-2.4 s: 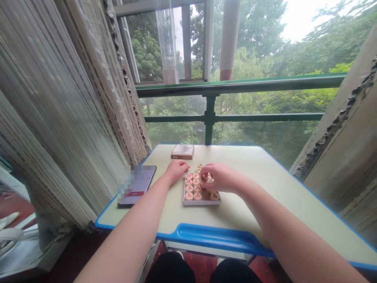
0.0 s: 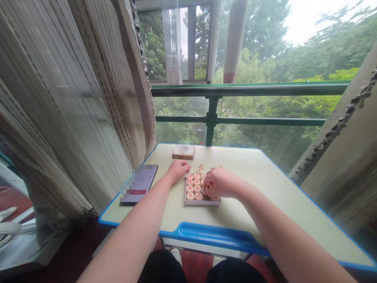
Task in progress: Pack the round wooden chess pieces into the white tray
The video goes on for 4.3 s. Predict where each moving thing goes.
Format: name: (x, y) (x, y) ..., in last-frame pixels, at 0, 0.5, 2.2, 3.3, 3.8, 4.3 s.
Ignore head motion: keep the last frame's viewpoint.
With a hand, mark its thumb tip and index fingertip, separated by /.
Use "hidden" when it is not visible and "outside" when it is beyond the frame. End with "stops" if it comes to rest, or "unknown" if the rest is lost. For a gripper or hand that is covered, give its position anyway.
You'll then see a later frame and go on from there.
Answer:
round wooden chess piece: (220, 167) (220, 167) (223, 171) (210, 174) (206, 177) (206, 176)
right hand: (208, 192)/(206, 190) (209, 192)/(206, 192) (224, 171)/(223, 172) (215, 172)/(209, 173) (213, 174)/(207, 172) (209, 179)/(204, 176)

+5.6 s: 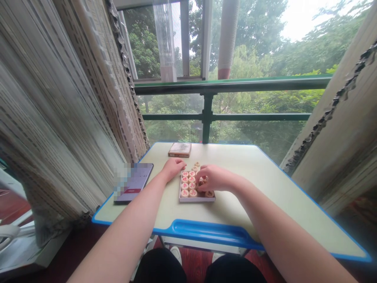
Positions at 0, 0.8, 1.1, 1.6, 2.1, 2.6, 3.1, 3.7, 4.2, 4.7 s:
round wooden chess piece: (194, 169) (196, 168) (202, 169) (207, 173) (207, 173) (202, 171) stops
left hand: (186, 163)/(186, 166) (186, 164)/(186, 167) (186, 165)/(186, 167) (190, 167)/(188, 170) (182, 168)/(186, 170) (179, 172)/(187, 170) (179, 172)/(186, 170) (178, 169)/(185, 168) stops
right hand: (202, 189)/(198, 185) (198, 168)/(193, 170) (203, 168)/(200, 172) (212, 172)/(204, 171) (212, 171)/(205, 166) (215, 175)/(216, 173) (211, 174)/(213, 174) (202, 191)/(199, 186) (200, 193)/(196, 188) (202, 190)/(198, 187)

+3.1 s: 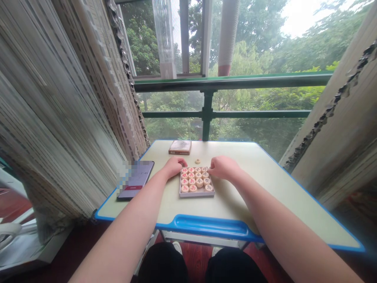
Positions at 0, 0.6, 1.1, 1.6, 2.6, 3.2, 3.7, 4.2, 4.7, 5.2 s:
white square tray: (197, 182) (195, 179) (194, 180) (194, 177) (193, 174) stops
round wooden chess piece: (199, 182) (198, 181) (197, 180) hidden hidden hidden (197, 174) stops
round wooden chess piece: (197, 161) (197, 161) (197, 161) (197, 161) (197, 161) (197, 161) (197, 161) (202, 160) (209, 159) (211, 158)
right hand: (212, 170)/(213, 170) (203, 187)/(200, 182) (201, 189)/(197, 184) (203, 186)/(199, 183) (203, 183)/(197, 182) (202, 182)/(198, 182) (201, 169)/(199, 172) (201, 158)/(200, 162) (212, 160)/(207, 159) (210, 160)/(208, 159)

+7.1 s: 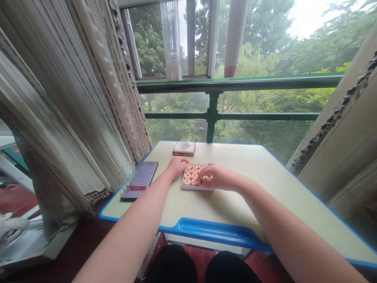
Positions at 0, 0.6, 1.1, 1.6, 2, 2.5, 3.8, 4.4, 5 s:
right hand: (206, 185)/(196, 182) (208, 176)/(201, 177) (214, 162)/(208, 162) (204, 168)/(200, 170) (205, 168)/(203, 169) (203, 170)/(200, 169) (211, 163)/(208, 163) (207, 168)/(205, 160) (210, 176)/(206, 177)

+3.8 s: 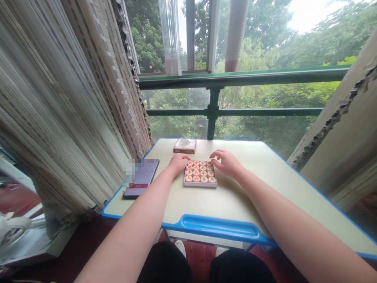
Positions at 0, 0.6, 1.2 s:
right hand: (213, 159)/(210, 159) (209, 165)/(207, 156) (212, 172)/(208, 174)

